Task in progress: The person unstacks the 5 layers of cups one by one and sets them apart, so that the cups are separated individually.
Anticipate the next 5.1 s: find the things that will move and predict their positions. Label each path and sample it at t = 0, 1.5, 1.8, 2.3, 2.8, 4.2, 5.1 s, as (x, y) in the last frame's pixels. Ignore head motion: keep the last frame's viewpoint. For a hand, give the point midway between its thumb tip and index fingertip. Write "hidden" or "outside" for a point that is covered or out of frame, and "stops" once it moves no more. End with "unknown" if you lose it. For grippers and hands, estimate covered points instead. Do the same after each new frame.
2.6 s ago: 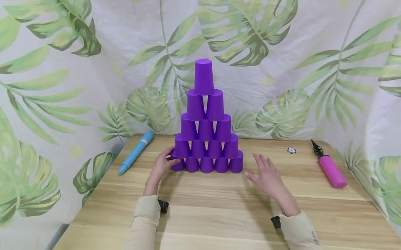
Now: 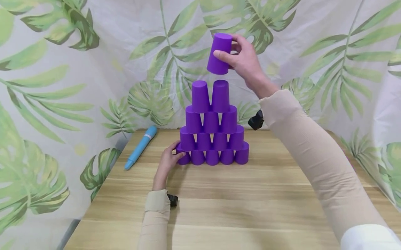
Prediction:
purple plastic cup: (220, 54) (314, 147) (311, 150) (307, 149) stops
purple plastic cup: (220, 96) (220, 96) (220, 96) (220, 96) (220, 96) (220, 95) (259, 87)
right hand: (212, 46) (309, 141) (307, 143) (301, 144) (296, 116) (212, 86) (255, 79)

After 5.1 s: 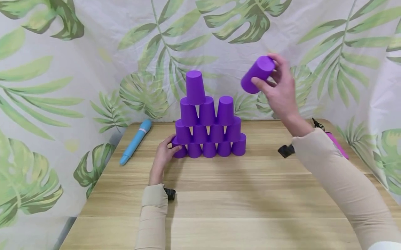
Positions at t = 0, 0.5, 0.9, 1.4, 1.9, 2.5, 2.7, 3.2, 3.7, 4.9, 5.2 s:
purple plastic cup: (257, 75) (299, 103) (285, 119) (281, 130) (284, 134) stops
purple plastic cup: (195, 87) (195, 87) (195, 87) (195, 87) (195, 87) (195, 87) (195, 87) (195, 87) (195, 87) (207, 76) (229, 76)
right hand: (251, 68) (295, 94) (281, 112) (276, 123) (278, 127) (278, 127) (276, 121) (252, 79) (195, 72) (197, 72) (220, 71)

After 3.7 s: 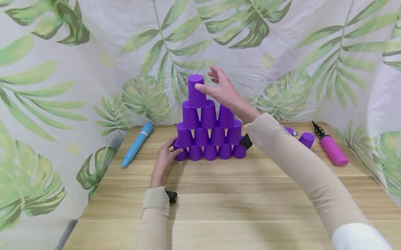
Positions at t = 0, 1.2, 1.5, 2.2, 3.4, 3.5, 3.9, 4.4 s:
purple plastic cup: (197, 91) (208, 80) (230, 79) (279, 107) (312, 153) (312, 154) (313, 158) (313, 159)
right hand: (197, 76) (199, 76) (221, 74) (273, 101) (304, 146) (306, 147) (306, 150) (307, 154)

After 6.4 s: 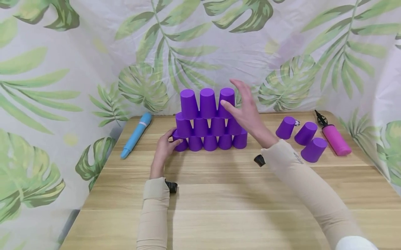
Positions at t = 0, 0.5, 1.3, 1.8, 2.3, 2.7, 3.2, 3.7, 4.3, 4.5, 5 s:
purple plastic cup: (226, 103) (226, 103) (241, 98) (324, 111) (356, 146) (345, 158) (337, 162) (335, 161) stops
right hand: (219, 91) (212, 94) (233, 92) (317, 104) (349, 139) (337, 149) (332, 153) (330, 153) (329, 154) (338, 145) (273, 107)

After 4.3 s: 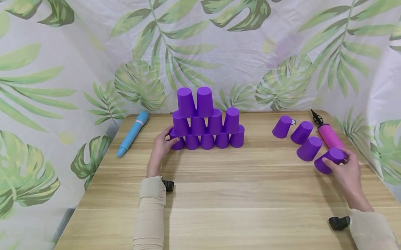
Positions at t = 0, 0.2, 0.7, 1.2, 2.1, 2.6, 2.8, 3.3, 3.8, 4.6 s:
purple plastic cup: (204, 101) (204, 101) (204, 101) (204, 101) (218, 90) (286, 117) (287, 132) (286, 140) (286, 141) (282, 140)
right hand: (324, 153) (334, 144) (270, 107) (201, 95) (211, 84) (280, 110) (283, 125) (283, 133) (282, 134) (229, 89)

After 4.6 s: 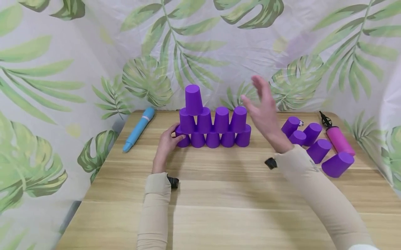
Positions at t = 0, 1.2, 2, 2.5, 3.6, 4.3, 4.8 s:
purple plastic cup: (194, 100) (193, 100) (258, 90) (306, 124) (285, 147) (300, 154) (303, 152)
right hand: (239, 87) (185, 93) (252, 84) (301, 117) (279, 141) (296, 148) (298, 143)

